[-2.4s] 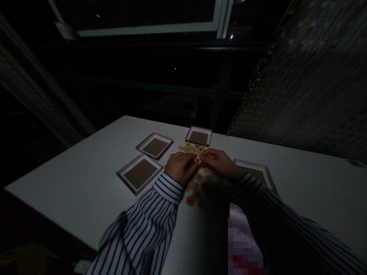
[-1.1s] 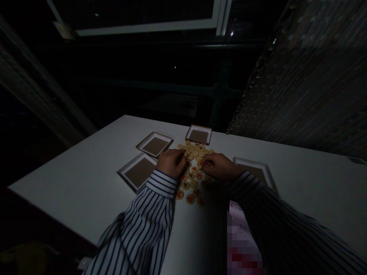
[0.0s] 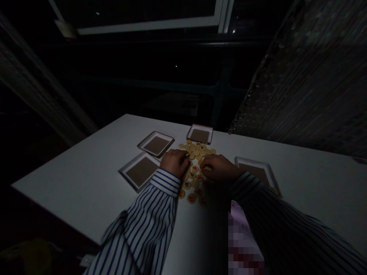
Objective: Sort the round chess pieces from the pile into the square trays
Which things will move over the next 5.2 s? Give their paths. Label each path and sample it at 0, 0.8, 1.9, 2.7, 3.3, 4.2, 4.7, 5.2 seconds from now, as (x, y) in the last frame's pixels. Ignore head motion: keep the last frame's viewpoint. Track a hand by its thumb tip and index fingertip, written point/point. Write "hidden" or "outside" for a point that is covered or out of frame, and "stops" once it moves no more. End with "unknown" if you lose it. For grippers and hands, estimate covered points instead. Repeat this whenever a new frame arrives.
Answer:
left hand: (188, 159)/(188, 154) (193, 159)/(194, 157) (194, 150)/(193, 151) (186, 146)/(186, 148) (173, 144)/(175, 145) (175, 145)/(176, 146) (191, 177)/(193, 171) (191, 189)/(194, 179)
right hand: (203, 170)/(201, 170) (202, 165)/(200, 166) (199, 157)/(197, 150) (195, 159)/(194, 153) (196, 163)/(197, 163) (197, 163)/(194, 163) (204, 163)/(199, 162) (205, 168)/(200, 166)

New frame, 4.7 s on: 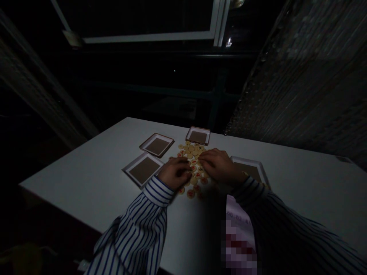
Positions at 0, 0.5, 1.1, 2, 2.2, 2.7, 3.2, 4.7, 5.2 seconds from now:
round wooden chess piece with red character: hidden (193, 180) (193, 181) (192, 182) (192, 182) (191, 168) (192, 164) (193, 172) (194, 179)
left hand: (190, 174)/(192, 169) (190, 186)/(193, 177) (192, 187)/(193, 178) (191, 187)/(193, 178) (191, 187)/(193, 179) (192, 173)/(192, 165) (193, 166)/(192, 161) (194, 171)/(189, 167) (182, 159)/(180, 158)
right hand: (202, 161)/(197, 160) (203, 166)/(199, 164) (203, 166)/(199, 164) (203, 166)/(199, 164) (203, 166)/(199, 164) (204, 165)/(199, 163) (202, 167)/(197, 164) (195, 176)/(192, 171) (195, 184)/(193, 177)

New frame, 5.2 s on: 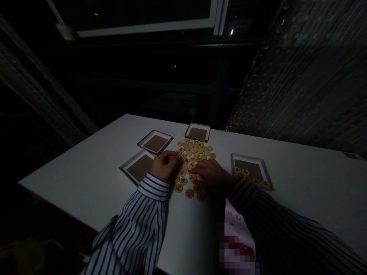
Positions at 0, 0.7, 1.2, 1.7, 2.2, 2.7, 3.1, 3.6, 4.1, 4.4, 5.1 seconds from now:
round wooden chess piece with red character: hidden hidden (184, 165) (184, 166) (185, 167) (185, 167) (185, 167) (184, 166) (182, 154) (183, 152) (191, 161)
left hand: (179, 156)/(178, 155) (178, 158)/(178, 157) (183, 167)/(182, 162) (186, 170)/(184, 163) (187, 169)/(184, 163) (188, 170)/(185, 163) (188, 170)/(185, 164) (187, 168)/(184, 164) (185, 154)/(183, 152) (185, 152)/(184, 150) (191, 159)/(192, 161)
right hand: (193, 181)/(192, 175) (193, 183)/(191, 177) (198, 170)/(195, 167) (198, 169)/(195, 167) (198, 170)/(194, 167) (198, 167)/(195, 164) (200, 163)/(196, 159) (200, 163)/(197, 158) (201, 162)/(197, 157) (200, 162)/(197, 158) (198, 162)/(192, 157)

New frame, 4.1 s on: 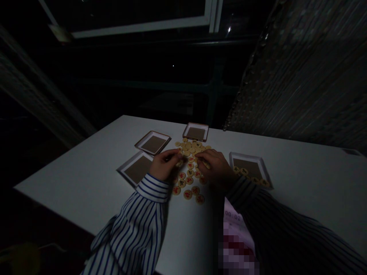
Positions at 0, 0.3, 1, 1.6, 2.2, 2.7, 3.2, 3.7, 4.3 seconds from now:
round wooden chess piece with red character: (180, 154) (181, 153) (189, 161) (191, 162) (191, 164) (183, 161) (184, 167) (184, 168) hidden
left hand: (183, 154)/(181, 152) (182, 152)/(181, 151) (188, 159)/(190, 161) (189, 160)/(188, 159) (192, 167)/(193, 160) (185, 165)/(184, 159) (186, 169)/(181, 164) (186, 171)/(182, 165) (190, 150)/(190, 148)
right hand: (199, 162)/(195, 157) (198, 162)/(195, 158) (196, 162)/(190, 157) (195, 162)/(191, 159) (195, 163)/(192, 160) (201, 155)/(198, 154) (203, 153)/(200, 152) (205, 152)/(202, 150) (210, 157)/(206, 155)

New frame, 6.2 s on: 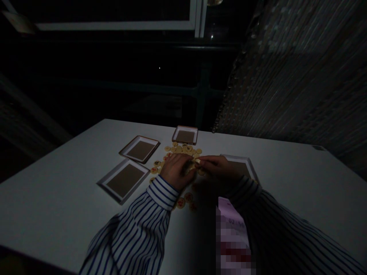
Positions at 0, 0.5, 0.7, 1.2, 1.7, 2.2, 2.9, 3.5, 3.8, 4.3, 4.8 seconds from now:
round wooden chess piece with dark character: (198, 161) (197, 164) (196, 165) (196, 176) (196, 177) (195, 177) hidden hidden hidden hidden hidden
left hand: (193, 169)/(193, 160) (196, 169)/(195, 161) (196, 169)/(195, 162) (198, 179)/(196, 171) (200, 181)/(196, 173) (199, 181)/(196, 171) (170, 156)/(170, 155) stops
right hand: (199, 163)/(195, 163) (199, 162)/(197, 167) (199, 162)/(196, 166) (204, 155)/(203, 157) (203, 156)/(202, 158) (203, 157)/(201, 158) (188, 164)/(188, 162) (189, 166)/(188, 165) (188, 166)/(188, 165) (189, 166)/(187, 163) (189, 164)/(187, 160)

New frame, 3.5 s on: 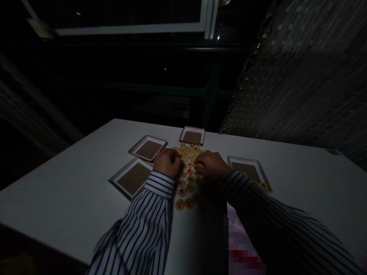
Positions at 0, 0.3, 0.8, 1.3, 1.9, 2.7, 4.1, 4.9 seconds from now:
left hand: (177, 156)/(178, 155) (177, 157)/(179, 156) (177, 157)/(179, 156) (177, 157)/(180, 154) (193, 163)/(191, 155) (196, 164)/(195, 158) (197, 168)/(197, 165) (198, 169)/(198, 168)
right hand: (196, 167)/(196, 166) (196, 167)/(195, 166) (196, 167)/(194, 164) (196, 164)/(194, 161) (196, 156)/(194, 156) (197, 158)/(194, 158) (210, 146)/(207, 145) (198, 157)/(198, 155)

